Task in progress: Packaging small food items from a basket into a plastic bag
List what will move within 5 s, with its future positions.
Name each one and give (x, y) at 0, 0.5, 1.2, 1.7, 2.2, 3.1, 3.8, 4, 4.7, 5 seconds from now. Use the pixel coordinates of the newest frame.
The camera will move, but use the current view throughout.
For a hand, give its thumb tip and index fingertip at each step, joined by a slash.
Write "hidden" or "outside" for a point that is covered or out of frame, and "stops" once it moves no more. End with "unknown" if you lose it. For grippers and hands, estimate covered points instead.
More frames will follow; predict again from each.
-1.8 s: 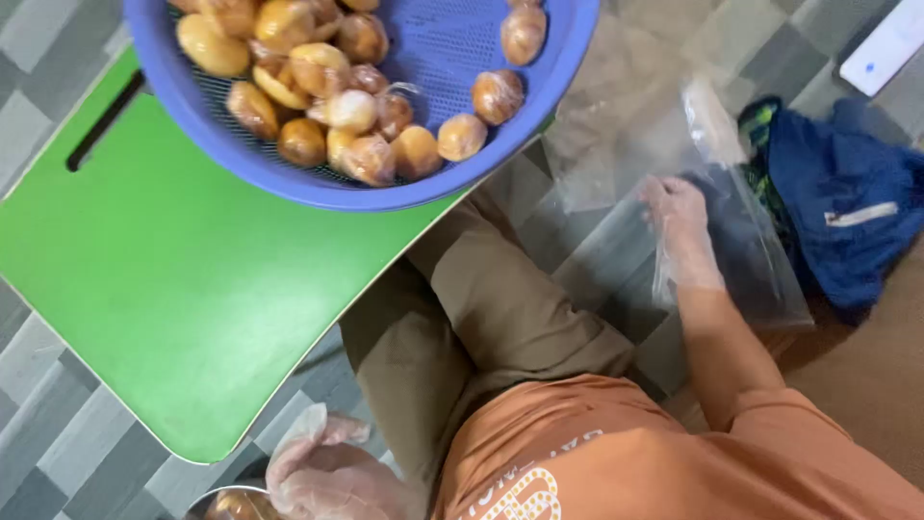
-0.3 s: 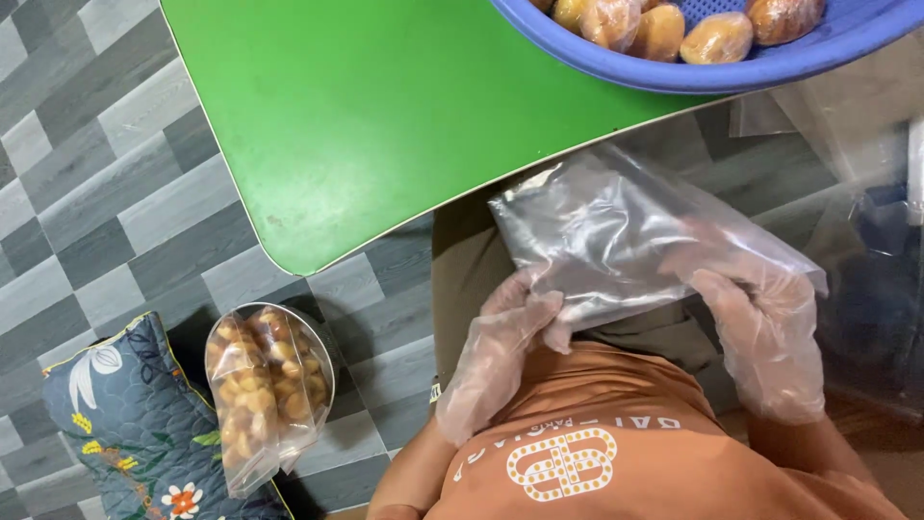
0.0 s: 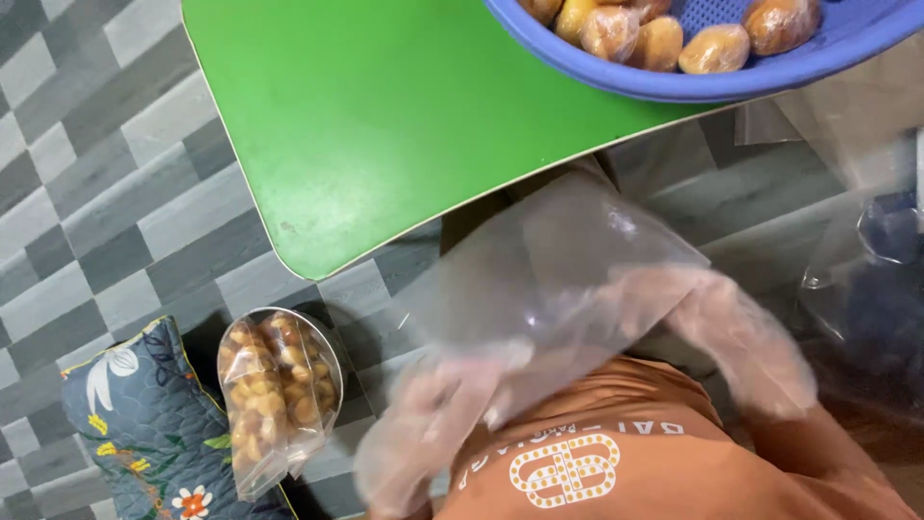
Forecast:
clear zip plastic bag: (556, 296) (449, 334) (411, 150) (409, 148) (416, 148) (395, 143) (371, 160) (341, 173) (308, 135) (312, 171)
left hand: (479, 390)/(517, 365) (281, 381)/(251, 339) (512, 204)/(479, 156) (503, 194)/(473, 145) (506, 188)/(475, 142) (465, 216)/(457, 213) (435, 245)/(422, 217) (432, 225)/(398, 152) (385, 182)/(367, 146) (400, 199)/(379, 161)
right hand: (730, 308)/(622, 279) (621, 332)/(611, 331) (503, 258)/(494, 237) (527, 207)/(509, 220) (537, 188)/(519, 214) (490, 237)/(482, 179) (369, 177)/(314, 133) (442, 141)/(283, 138) (438, 227)/(425, 221) outside

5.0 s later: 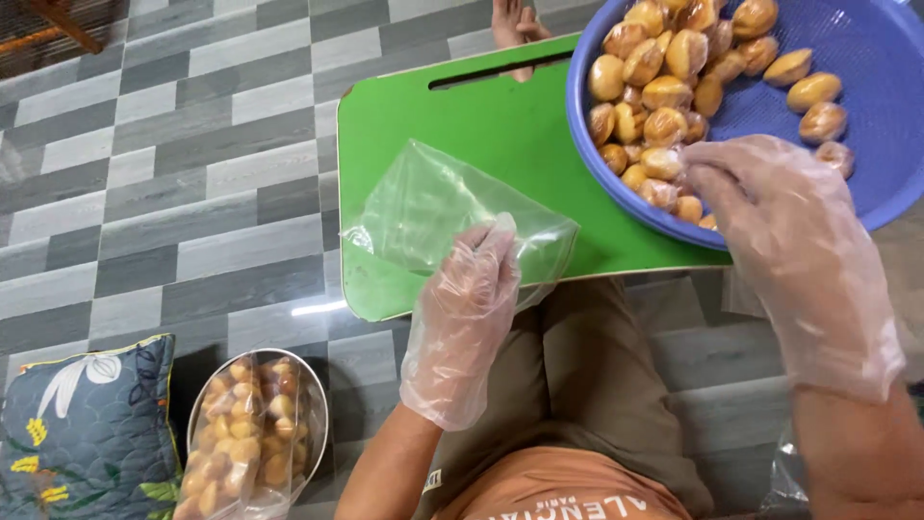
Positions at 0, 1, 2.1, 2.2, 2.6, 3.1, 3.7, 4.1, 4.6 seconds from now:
clear zip plastic bag: (459, 220) (450, 227) (506, 250) (505, 248) (501, 245) (508, 234) stops
wrapped golden-brown pastry: (660, 194) (582, 295) (402, 223) (401, 221) hidden hidden hidden hidden hidden
wrapped pale yellow pastry: (663, 162) (663, 162) (663, 162) (663, 162) (663, 162) (663, 162) (663, 162) (653, 171) (665, 185)
left hand: (505, 257)/(513, 226) (510, 263)/(508, 225) (362, 234)/(350, 211) (363, 228)/(351, 204) (392, 214)/(385, 197) (402, 215)/(386, 192) (393, 219)/(387, 205) stops
right hand: (693, 178)/(690, 163) (601, 298)/(570, 268) (405, 230)/(399, 214) (408, 229)/(398, 214) (422, 224)/(402, 213) (500, 271)/(483, 263) (665, 161)/(678, 170) (654, 181)/(678, 171) (654, 215)/(668, 171)

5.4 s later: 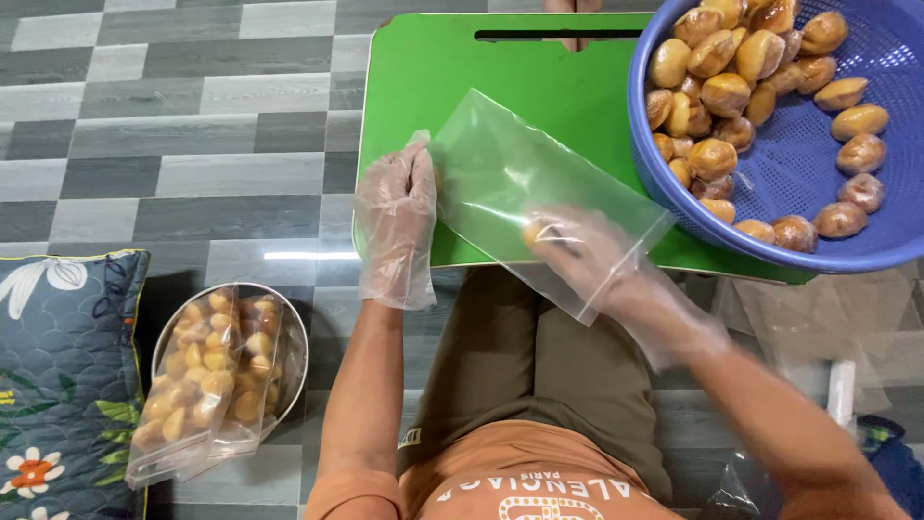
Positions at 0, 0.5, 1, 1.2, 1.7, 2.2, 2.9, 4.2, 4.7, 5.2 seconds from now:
wrapped pale yellow pastry: (540, 233) (448, 148) (444, 146) (445, 144) stops
wrapped golden pastry: (712, 159) (712, 159) (712, 159) (712, 159) (712, 159) (712, 159) (731, 156) (557, 239) (478, 132) (466, 114)
left hand: (425, 156)/(429, 140) (423, 157)/(422, 134) (441, 159)/(428, 134) (451, 174)/(436, 133) (443, 176)/(442, 140) stops
right hand: (527, 240)/(527, 218) (447, 156)/(445, 129) (450, 156)/(452, 137) (452, 159)/(457, 150) (468, 162)/(462, 155) (551, 212)/(530, 199) (739, 191)/(728, 139) (573, 257)/(554, 234) (473, 140)/(481, 131) (466, 128)/(472, 142)

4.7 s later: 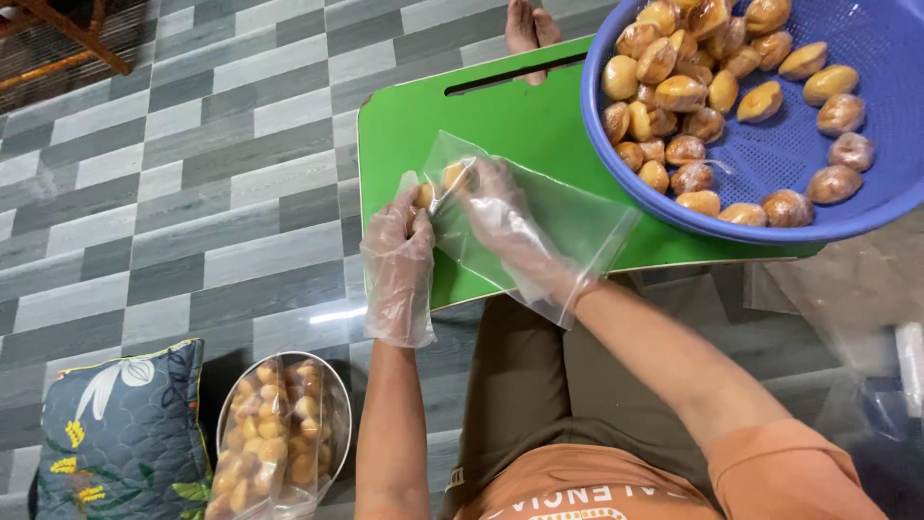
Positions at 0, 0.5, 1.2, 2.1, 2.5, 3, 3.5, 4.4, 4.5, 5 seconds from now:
wrapped pale yellow pastry: (423, 195) (428, 194) (428, 194) (434, 196) (436, 189) (445, 194) stops
wrapped golden pastry: (456, 176) (444, 163) (448, 159) (473, 160) stops
right hand: (452, 185)/(458, 176) (446, 175)/(454, 186) (442, 195)/(457, 194) (434, 209)/(441, 177) (431, 200)/(444, 179) (450, 224)/(447, 182) (488, 221)/(477, 186) (830, 181)/(832, 163) (833, 189)/(834, 174) (838, 203)/(841, 187)

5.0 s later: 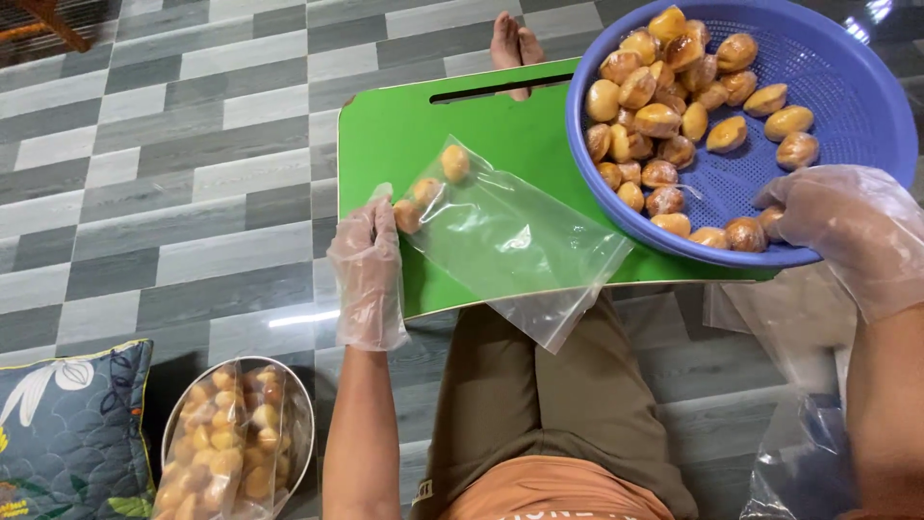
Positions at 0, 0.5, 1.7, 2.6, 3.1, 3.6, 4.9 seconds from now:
wrapped light brown pastry: (777, 221) (746, 191) (633, 314) (484, 281) (425, 236) (414, 230) (412, 233)
right hand: (776, 225)/(779, 211) (742, 222)/(740, 170) (635, 339)/(627, 296) (483, 293)/(463, 271) (429, 242)/(417, 215) (417, 248)/(410, 217) (420, 247)/(418, 222)

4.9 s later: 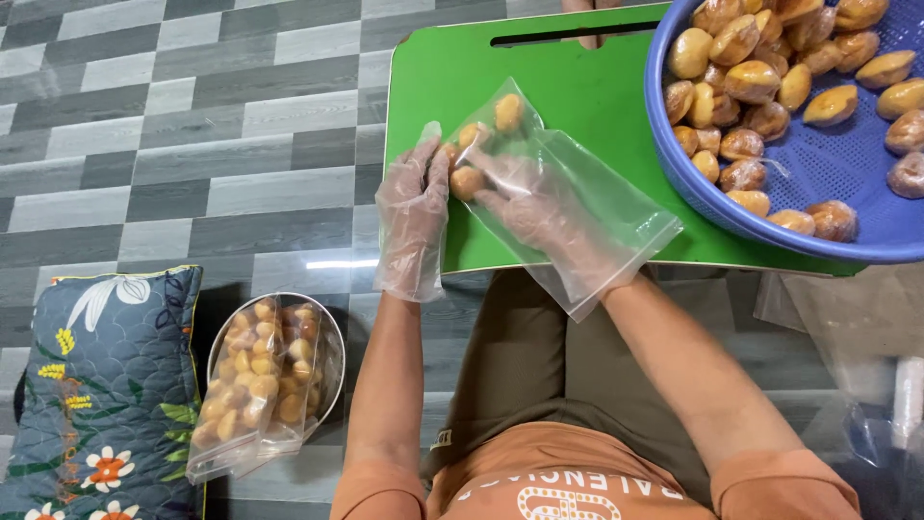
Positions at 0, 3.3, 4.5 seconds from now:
wrapped dark brown pastry: (832, 221) (813, 283) (546, 190)
left hand: (445, 157)/(438, 138) (476, 169)/(447, 138) (475, 168)/(452, 140)
right hand: (473, 198)/(473, 171) (833, 273)/(827, 251) (535, 200)/(537, 180)

